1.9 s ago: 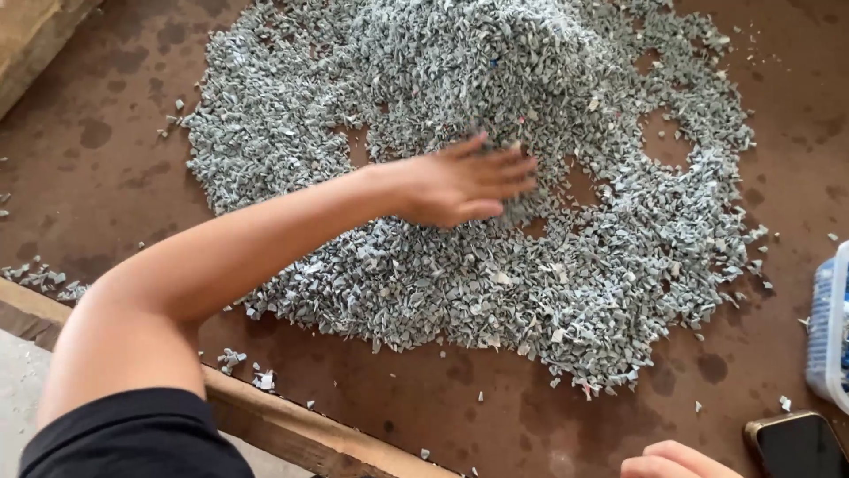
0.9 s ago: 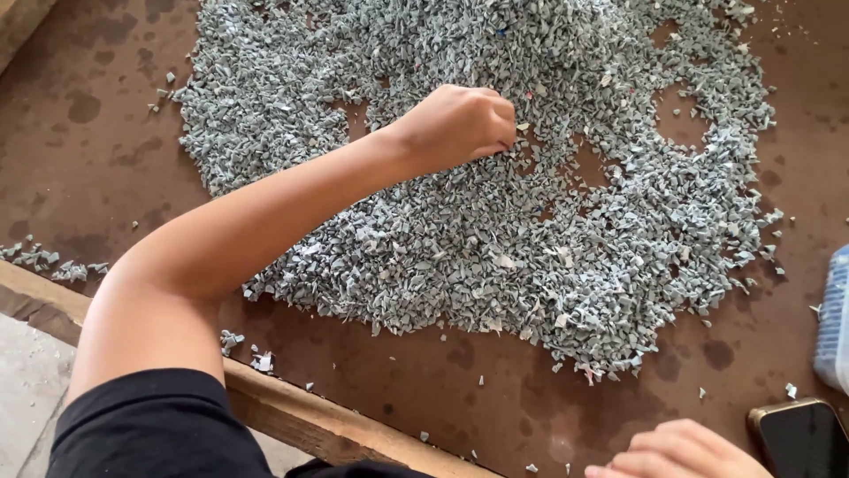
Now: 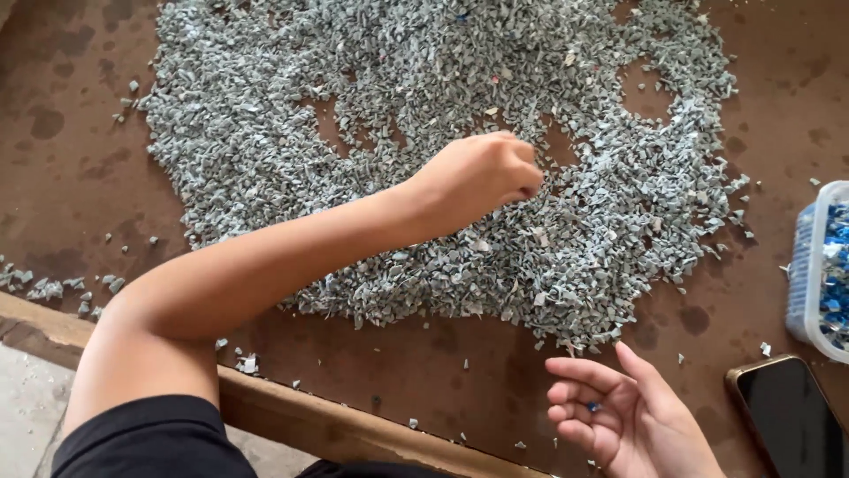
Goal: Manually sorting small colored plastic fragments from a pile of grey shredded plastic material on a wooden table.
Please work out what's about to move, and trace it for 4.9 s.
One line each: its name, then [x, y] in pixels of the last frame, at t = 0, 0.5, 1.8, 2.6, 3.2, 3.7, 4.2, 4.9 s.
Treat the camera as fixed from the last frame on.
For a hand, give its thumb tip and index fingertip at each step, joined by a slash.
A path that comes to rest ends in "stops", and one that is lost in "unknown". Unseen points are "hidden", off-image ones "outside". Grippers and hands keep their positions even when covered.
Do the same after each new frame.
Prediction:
left hand: [535, 190]/[520, 202] [517, 182]/[505, 197] [587, 402]/[593, 400] [422, 182]/[458, 151] [438, 134]/[442, 136] [463, 136]/[471, 135] [449, 122]/[458, 133] [446, 114]/[459, 124]
right hand: [619, 344]/[549, 367] [618, 345]/[549, 362] [610, 356]/[569, 340] [615, 353]/[565, 375] [610, 356]/[559, 379] [607, 354]/[553, 379] [611, 346]/[556, 370] [606, 345]/[550, 368]

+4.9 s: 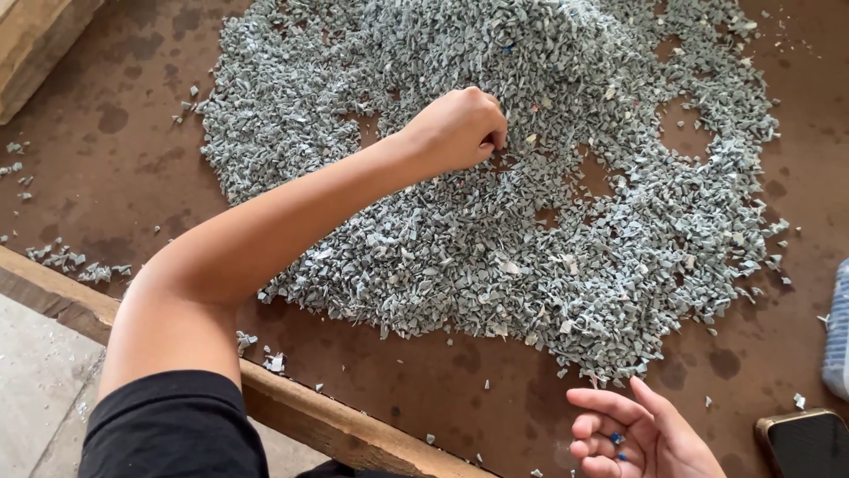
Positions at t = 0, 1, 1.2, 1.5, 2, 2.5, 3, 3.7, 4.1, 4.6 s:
left hand: [489, 138]/[500, 148] [549, 248]/[568, 254] [599, 456]/[665, 449] [593, 467]/[605, 451] [515, 149]/[535, 108] [495, 265]/[542, 246] [532, 226]/[561, 190] [541, 102]/[536, 112] [540, 100]/[537, 108] [548, 105]/[540, 105]

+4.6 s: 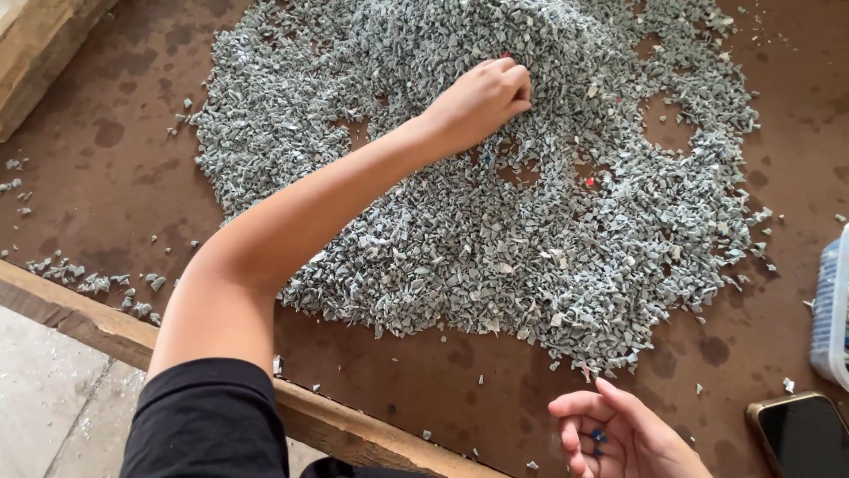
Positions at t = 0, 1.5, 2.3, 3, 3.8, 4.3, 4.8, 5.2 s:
left hand: [529, 102]/[521, 103] [496, 152]/[495, 160] [492, 155]/[489, 160] [602, 460]/[580, 449] [502, 100]/[499, 85] [500, 102]/[496, 96] [563, 314]/[530, 316] [613, 477]/[620, 455]
right hand: [601, 383]/[554, 410] [598, 388]/[549, 403] [600, 385]/[549, 396] [607, 429]/[581, 392] [595, 384]/[544, 413] [593, 387]/[541, 414] [591, 385]/[537, 399] [613, 390]/[580, 373]

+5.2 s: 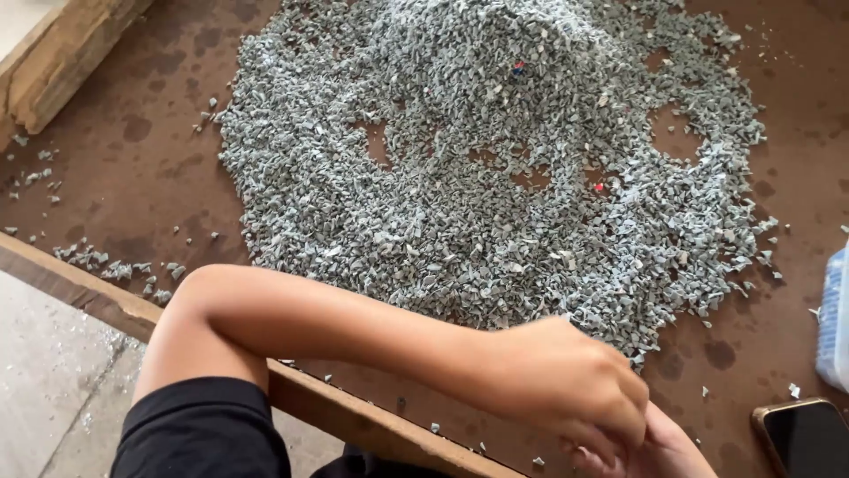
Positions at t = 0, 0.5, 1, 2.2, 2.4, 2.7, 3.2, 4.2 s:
left hand: [618, 462]/[625, 443] [524, 105]/[526, 104] [523, 94]/[521, 104] [517, 111]/[512, 106] [529, 131]/[528, 102] [532, 137]/[529, 136] [526, 147]/[529, 147] [541, 147]/[533, 146]
right hand: [619, 388]/[586, 372] [603, 380]/[552, 400] stops

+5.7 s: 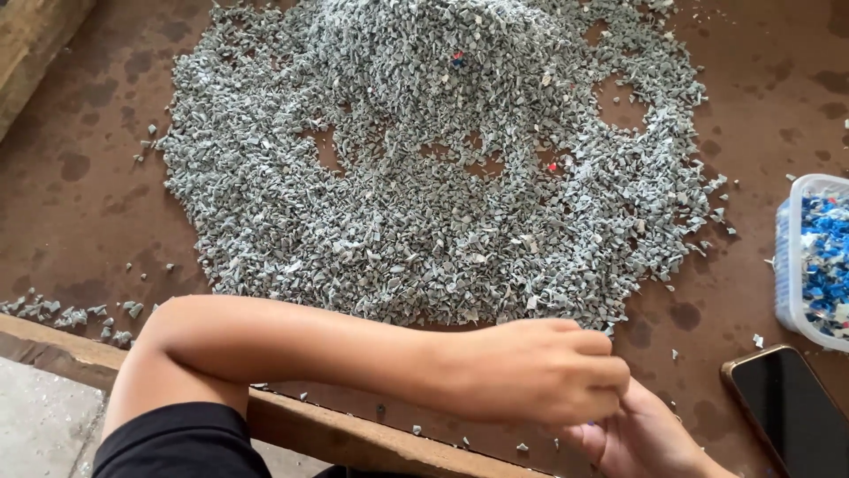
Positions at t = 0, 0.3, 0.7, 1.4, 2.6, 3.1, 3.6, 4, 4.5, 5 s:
left hand: [596, 396]/[592, 399] [603, 176]/[594, 155] [638, 180]/[642, 141] [620, 187]/[627, 143] [552, 99]/[551, 100] [562, 131]/[574, 141] [558, 394]/[559, 393] [529, 188]/[555, 151] [468, 127]/[485, 121] [447, 108]/[453, 109]
right hand: [594, 365]/[556, 347] [577, 351]/[521, 382] [578, 356]/[524, 387] [579, 354]/[523, 384] [574, 355]/[519, 385] [575, 350]/[520, 378] [570, 370]/[535, 388] [572, 360]/[529, 391] stops

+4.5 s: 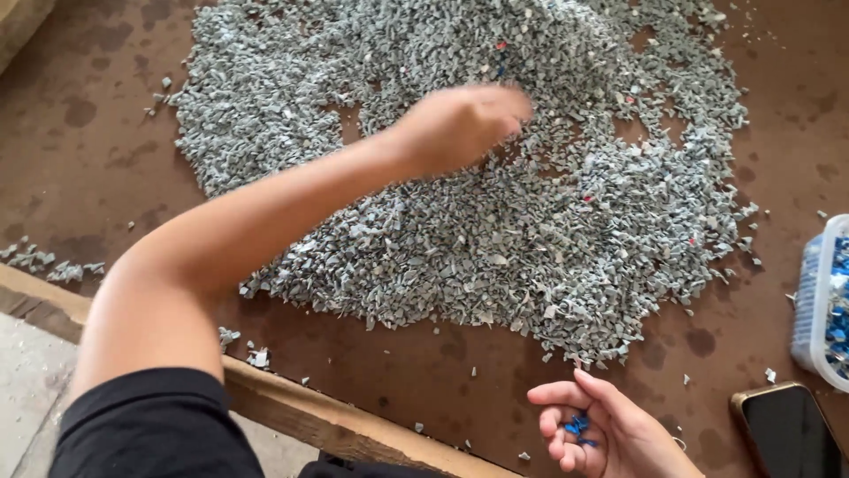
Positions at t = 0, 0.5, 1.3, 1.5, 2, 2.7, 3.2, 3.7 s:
pile of grey shredded plastic: [464, 159] [464, 159] [464, 159] [464, 159] [464, 159] [482, 161] [467, 165] [472, 167]
bunch of small blue plastic fragments: [576, 426] [580, 428] [590, 406] [597, 381] [450, 315] [439, 359] stops
left hand: [511, 119]/[528, 115] [488, 96]/[494, 98] [493, 64]/[501, 70] [485, 66]/[498, 65] [387, 235]/[385, 217] [425, 118]/[454, 75] [377, 200]/[431, 184] [406, 142]/[437, 111]
right hand: [580, 374]/[530, 398] [584, 373]/[534, 398] [600, 357]/[544, 376] [613, 332]/[557, 343] [464, 269]/[423, 274] [451, 311]/[410, 323] stops

